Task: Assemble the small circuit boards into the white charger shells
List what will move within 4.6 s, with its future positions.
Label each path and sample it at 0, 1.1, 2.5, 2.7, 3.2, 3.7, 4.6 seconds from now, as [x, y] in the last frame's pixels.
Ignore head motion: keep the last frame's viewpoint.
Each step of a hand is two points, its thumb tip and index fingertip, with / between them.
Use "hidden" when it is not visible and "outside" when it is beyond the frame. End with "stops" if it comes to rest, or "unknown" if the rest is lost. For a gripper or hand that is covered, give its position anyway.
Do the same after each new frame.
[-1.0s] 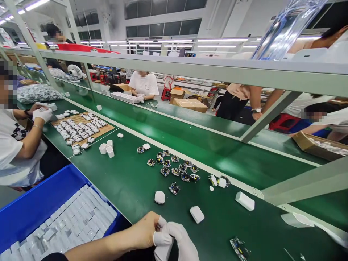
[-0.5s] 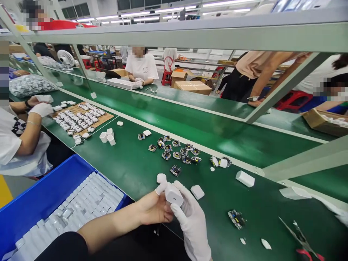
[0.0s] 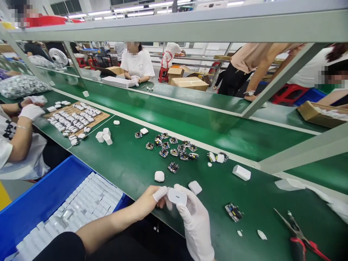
white charger shell: [177, 197] [169, 202] [196, 127] [192, 129] [183, 126] stops
white charger shell: [108, 139] [108, 139] [108, 139] [107, 137] [167, 200] [175, 197] [168, 195]
circuit board with white pad: [195, 187] [195, 187] [195, 187] [195, 187] [194, 187] [188, 195] [197, 198]
left hand: [167, 186]/[170, 200] [164, 218]/[172, 212] [117, 142]/[112, 135] [108, 141]/[109, 141] [165, 210]/[173, 196] [172, 207]/[176, 186] [169, 206]/[176, 183]
right hand: [177, 200]/[177, 187] [172, 211]/[175, 195] [196, 124]/[200, 127] [197, 128]/[201, 129] [196, 195]/[192, 178] [184, 201]/[189, 184] [194, 202]/[196, 186]

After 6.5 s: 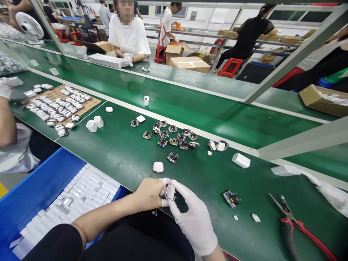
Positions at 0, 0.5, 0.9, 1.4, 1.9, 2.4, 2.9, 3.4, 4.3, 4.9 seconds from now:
white charger shell: [165, 193] [165, 192] [166, 193] [171, 200] [175, 220] [180, 224] [183, 228] [180, 227] [188, 213] [201, 132]
left hand: [169, 201]/[169, 190] [169, 202]/[171, 187] [170, 200]/[167, 189] [177, 199]/[176, 187] [178, 242]/[174, 213] [186, 242]/[168, 212] [188, 249]/[167, 216] [190, 250]/[165, 214] [183, 219]/[179, 188] [162, 175]/[163, 163]
right hand: [173, 197]/[170, 179] [174, 198]/[172, 180] [168, 200]/[170, 179] [172, 191]/[171, 181] [171, 222]/[172, 213] [173, 219]/[180, 235] [174, 225]/[184, 248] [172, 223]/[180, 239] [184, 201]/[174, 188] [197, 131]/[200, 134]

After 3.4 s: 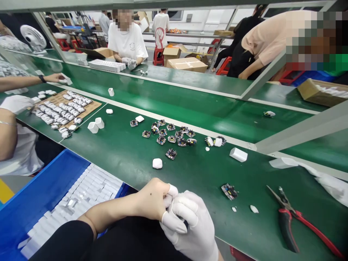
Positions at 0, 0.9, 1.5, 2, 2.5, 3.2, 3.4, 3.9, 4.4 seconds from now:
white charger shell: [172, 207] [176, 190] [189, 124] [195, 113] [148, 102] stops
white charger shell: [99, 123] [99, 123] [99, 123] [99, 123] [127, 134] [176, 188] stops
circuit board with white pad: [217, 142] [217, 142] hidden hidden [221, 143] [193, 188] [189, 189] [188, 189] [187, 187]
left hand: [186, 233]/[163, 203] [179, 207]/[176, 180] [160, 170]/[161, 159] [116, 136]/[112, 128] [128, 138]/[129, 140] [181, 191]/[186, 169] [185, 189]/[187, 177] [184, 192]/[185, 177] [172, 194]/[178, 173]
right hand: [170, 212]/[176, 224] [181, 190]/[171, 180] [193, 128]/[196, 130] [199, 118]/[206, 117] [216, 145]/[219, 141] [187, 175]/[192, 184] [195, 180]/[185, 186] [193, 194]/[182, 175] [185, 192]/[188, 176]

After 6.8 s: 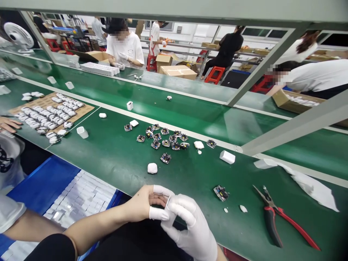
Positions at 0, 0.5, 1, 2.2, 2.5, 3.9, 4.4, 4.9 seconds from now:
white charger shell: [170, 211] [173, 213] [177, 210] [172, 190] [174, 186] [166, 110] stops
circuit board with white pad: [173, 202] [174, 210] hidden hidden [173, 190] hidden hidden hidden
white charger shell: [82, 132] [82, 132] [82, 132] [82, 132] [82, 132] [82, 132] [82, 132] [122, 147]
circuit board with white pad: [198, 144] [198, 144] [198, 144] [198, 144] [198, 144] hidden [201, 157] [184, 184]
left hand: [171, 222]/[174, 198] [171, 223]/[174, 201] [174, 228]/[177, 198] [168, 180]/[177, 195] [176, 200]/[173, 182] [155, 174]/[156, 158] [110, 125]/[103, 117] [125, 149]/[124, 136]
right hand: [168, 215]/[168, 206] [166, 211]/[171, 208] [172, 214]/[175, 211] [178, 185]/[170, 186] [178, 184]/[170, 179] unknown

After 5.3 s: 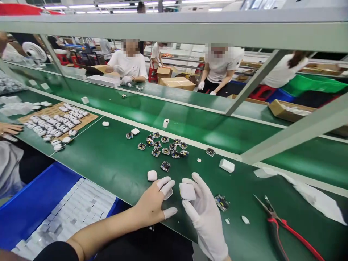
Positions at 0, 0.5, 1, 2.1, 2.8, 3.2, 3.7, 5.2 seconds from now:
circuit board with white pad: [187, 191] [180, 194] [187, 193] [181, 203] [178, 194] [173, 196] [172, 195] [175, 195]
left hand: [172, 206]/[175, 181] [176, 204]/[173, 190] [165, 196]/[171, 185] [177, 210]/[179, 193] [172, 206]/[172, 191] [170, 208]/[171, 194] [170, 207]/[171, 194] [173, 207]/[172, 193]
right hand: [183, 195]/[193, 174] [179, 201]/[190, 178] [189, 193]/[187, 176] [179, 208]/[183, 191] [179, 197]/[179, 185] [173, 203]/[174, 186] [175, 201]/[173, 187] [178, 200]/[178, 186]

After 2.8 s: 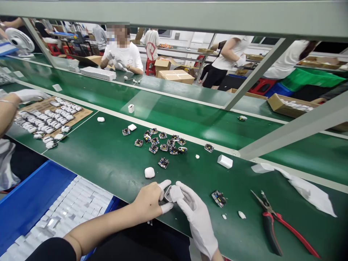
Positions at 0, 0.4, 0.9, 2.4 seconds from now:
right hand: [177, 196]/[177, 183] [171, 201]/[172, 184] [173, 199]/[171, 185] [175, 198]/[176, 185]

